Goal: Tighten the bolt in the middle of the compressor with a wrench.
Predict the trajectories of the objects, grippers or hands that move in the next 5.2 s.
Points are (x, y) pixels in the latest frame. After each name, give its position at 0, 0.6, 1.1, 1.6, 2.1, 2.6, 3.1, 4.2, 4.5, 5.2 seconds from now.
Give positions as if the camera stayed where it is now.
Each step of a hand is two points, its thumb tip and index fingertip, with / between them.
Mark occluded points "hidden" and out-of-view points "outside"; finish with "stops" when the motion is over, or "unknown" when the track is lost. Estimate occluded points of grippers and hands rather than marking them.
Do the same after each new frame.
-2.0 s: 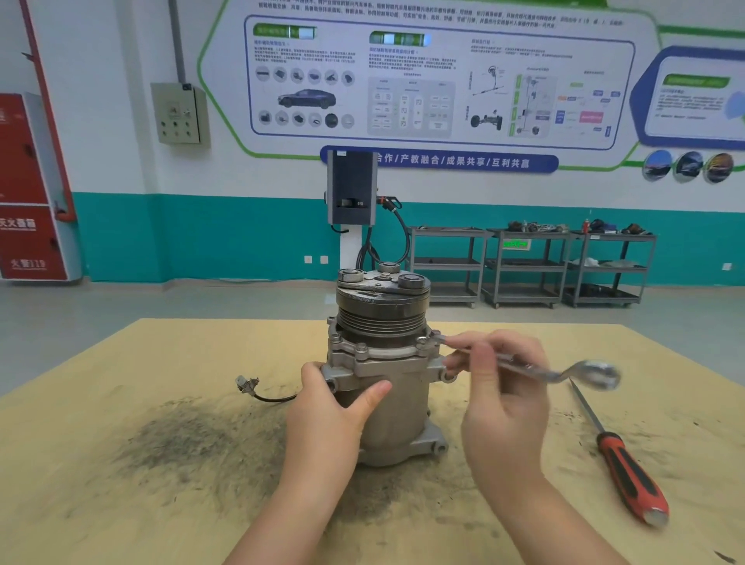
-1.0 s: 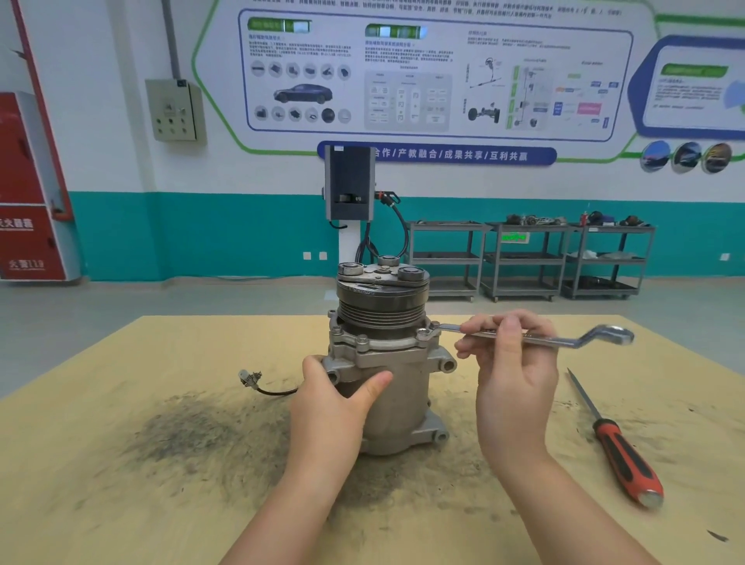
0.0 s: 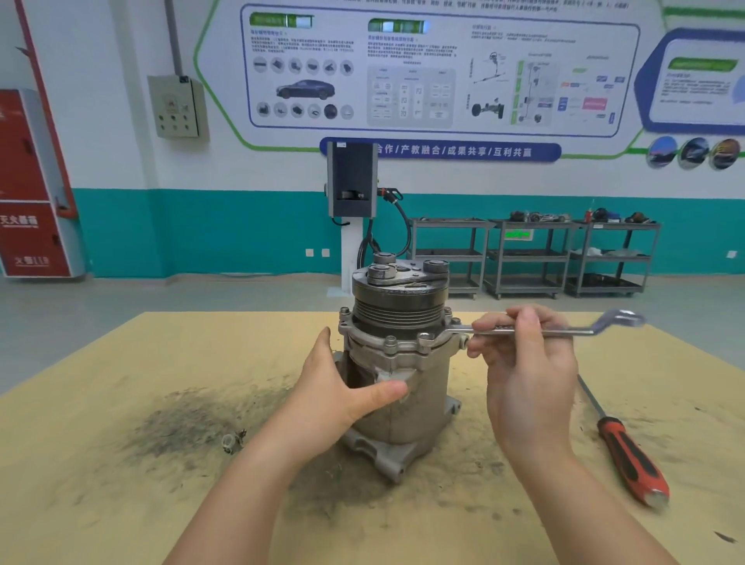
silver offset ring wrench: (536, 332) (545, 324) (536, 328) (523, 368) (509, 321) (515, 318) (497, 382) (569, 318) (553, 316) (562, 325)
grey metal compressor with pulley: (398, 365) (400, 366) (399, 366) (398, 366) (400, 367) (400, 367) (399, 368) (423, 359) (420, 356) (415, 358)
left hand: (406, 381)/(325, 315) (418, 397)/(345, 331) (411, 393)/(332, 328) (415, 392)/(331, 326) (413, 396)/(337, 317) (414, 396)/(337, 317) (419, 397)/(337, 317) (419, 346)/(343, 282) (423, 363)/(384, 304) (438, 362)/(372, 312)
right hand: (526, 307)/(513, 310) (545, 302)/(537, 302) (527, 306)/(510, 312) (489, 329)/(466, 329) (500, 305)/(492, 307) (511, 302)/(500, 306) (474, 348)/(447, 340) (558, 311)/(562, 295) (544, 310)/(544, 298) (525, 296)/(513, 294)

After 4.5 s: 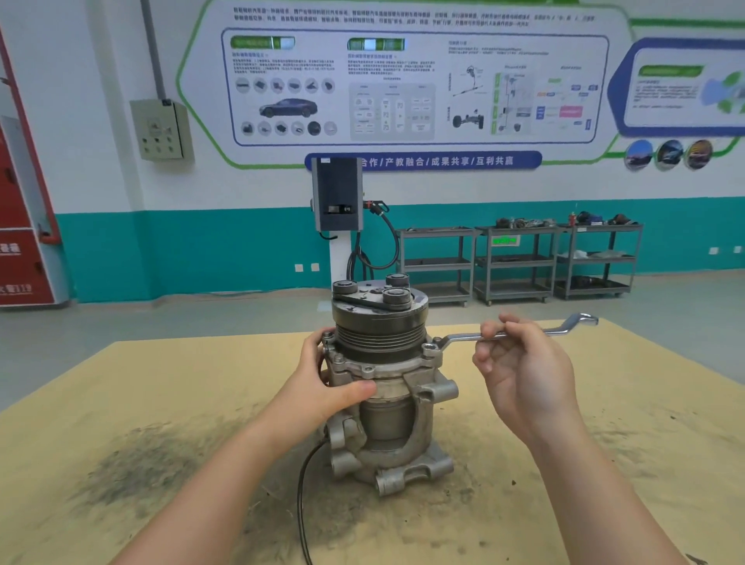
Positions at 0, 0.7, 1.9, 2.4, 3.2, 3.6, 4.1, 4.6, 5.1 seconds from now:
silver offset ring wrench: (512, 335) (508, 350) (480, 324) (496, 324) (525, 342) (514, 329) (532, 340) (545, 367) (538, 337)
grey metal compressor with pulley: (381, 382) (370, 388) (365, 383) (368, 385) (367, 384) (369, 392) (378, 400) stops
left hand: (381, 391)/(346, 329) (393, 391)/(326, 340) (360, 392)/(303, 328) (359, 386)/(301, 325) (358, 393)/(311, 332) (407, 387)/(309, 345) (403, 391)/(307, 309) (390, 391)/(328, 333) (399, 396)/(306, 331)
right hand: (504, 329)/(502, 317) (471, 321)/(460, 319) (450, 310)/(433, 313) (497, 310)/(492, 310) (532, 322)/(523, 325) (507, 313)/(500, 317) (544, 318)/(530, 326) (549, 339)/(538, 346) (546, 320)/(531, 325)

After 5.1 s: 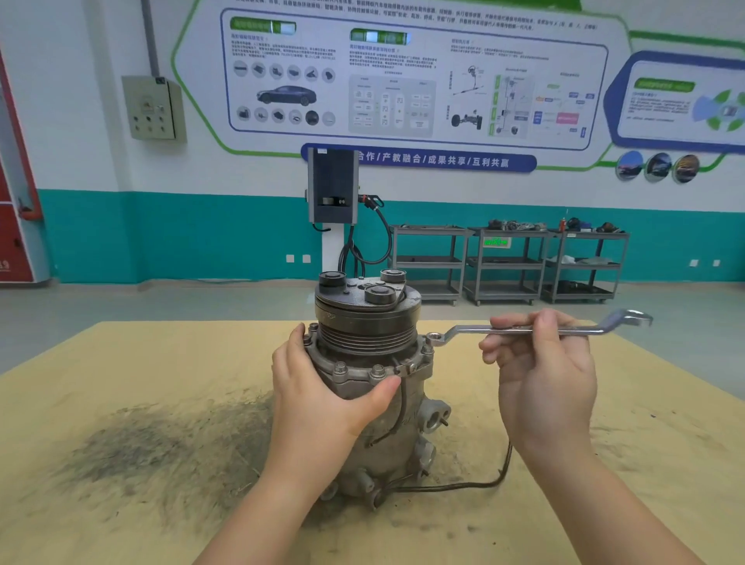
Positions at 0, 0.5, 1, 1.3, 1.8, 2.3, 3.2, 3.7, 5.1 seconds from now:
silver offset ring wrench: (536, 330) (512, 339) (538, 336) (496, 330) (571, 346) (518, 336) (483, 427) (528, 359) (511, 331)
left hand: (397, 381)/(304, 315) (391, 390)/(305, 315) (391, 388)/(307, 315) (390, 387)/(307, 314) (391, 389)/(308, 320) (408, 380)/(316, 339) (300, 353)/(303, 342) (309, 345)/(318, 337) (364, 387)/(331, 326)
right hand: (544, 314)/(530, 317) (517, 323)/(507, 325) (546, 318)/(524, 321) (503, 319)/(497, 320) (565, 322)/(547, 321) (525, 318)/(513, 325) (446, 390)/(421, 389) (531, 333)/(516, 339) (514, 314)/(507, 315)

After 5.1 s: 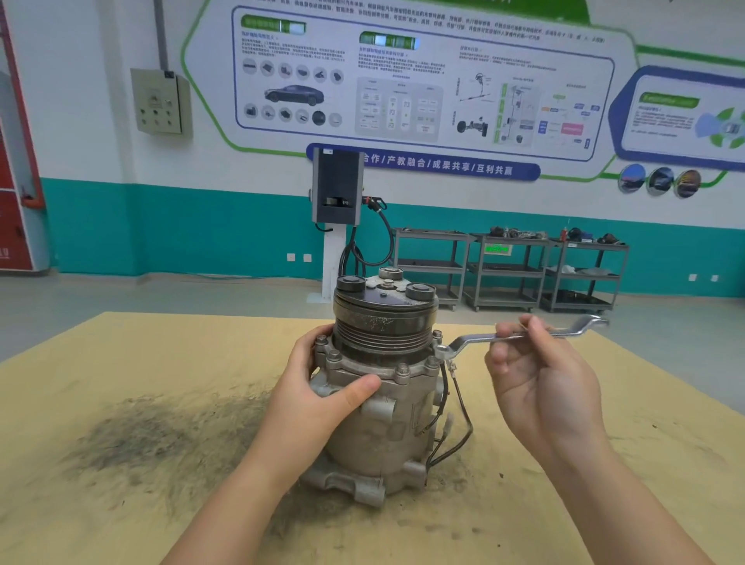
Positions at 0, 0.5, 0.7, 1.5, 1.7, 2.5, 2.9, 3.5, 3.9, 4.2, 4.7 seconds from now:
silver offset ring wrench: (521, 335) (513, 337) (548, 369) (510, 343) (509, 344) (544, 396) (524, 341) (521, 345) (542, 366) (582, 342) (547, 347)
left hand: (377, 385)/(344, 324) (378, 383)/(344, 326) (375, 383)/(344, 327) (377, 384)/(347, 329) (379, 382)/(346, 327) (375, 382)/(342, 328) (375, 382)/(345, 330) (379, 381)/(342, 330) (375, 379)/(340, 330) (387, 376)/(342, 333) (396, 372)/(334, 324)
right hand: (525, 319)/(519, 319) (517, 320)/(508, 323) (549, 339)/(527, 340) (508, 328)/(502, 325) (512, 327)/(498, 327) (519, 360)/(498, 360) (533, 324)/(515, 327) (525, 326)/(508, 332) (538, 349)/(526, 347) (592, 328)/(566, 329) (550, 329)/(532, 335)

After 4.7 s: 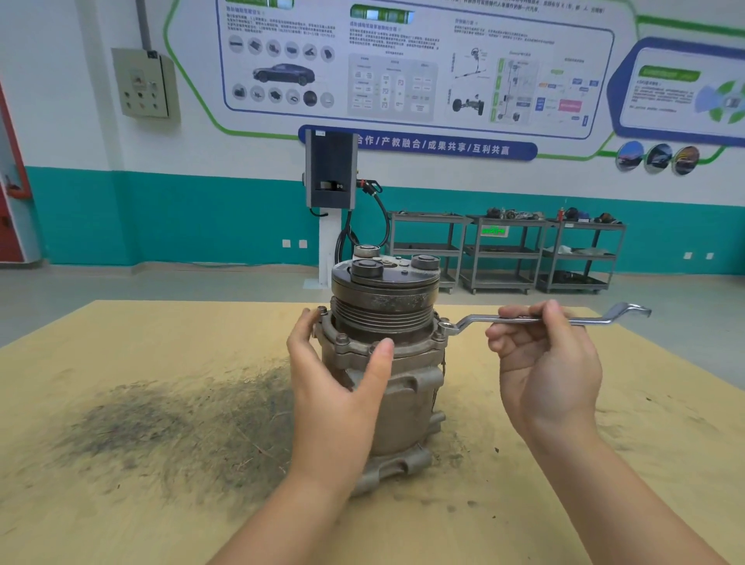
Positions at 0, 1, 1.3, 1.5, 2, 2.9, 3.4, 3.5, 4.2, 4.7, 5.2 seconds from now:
silver offset ring wrench: (542, 320) (545, 385) (516, 403) (560, 321) (526, 315) (561, 333) (522, 316) (527, 314) (564, 341) (517, 314) (564, 334)
left hand: (389, 348)/(324, 302) (315, 313)/(322, 318) (312, 317)/(320, 318) (312, 314)/(319, 312) (380, 366)/(320, 304) (377, 360)/(326, 306) (365, 358)/(335, 311) (362, 360)/(332, 312) (371, 357)/(330, 303) (367, 358)/(334, 308) (373, 358)/(319, 305)
right hand: (546, 303)/(528, 309) (515, 336)/(503, 330) (472, 345)/(447, 361) (567, 282)/(538, 297) (523, 298)/(519, 297) (537, 304)/(526, 308) (517, 303)/(512, 304) (521, 299)/(515, 300) (527, 305)/(509, 307) (518, 299)/(509, 297) (552, 308)/(531, 308)

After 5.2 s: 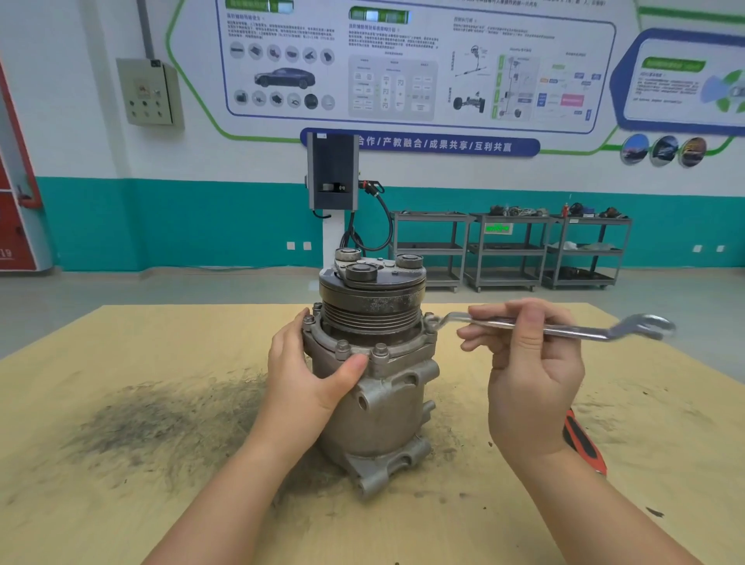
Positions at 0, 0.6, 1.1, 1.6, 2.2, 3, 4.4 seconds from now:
silver offset ring wrench: (544, 328) (522, 314) (534, 328) (555, 327) (541, 332) (500, 314) (547, 362)
left hand: (363, 355)/(313, 305) (316, 319)/(322, 322) (313, 324)/(320, 316) (339, 336)/(323, 309) (370, 364)/(343, 310) (371, 364)/(348, 312) (350, 321)/(331, 294)
right hand: (532, 304)/(512, 305) (519, 297)/(504, 301) (527, 302)/(508, 308) (536, 294)/(523, 295) (516, 301)/(519, 308) (493, 301)/(497, 293) (512, 323)/(508, 318)

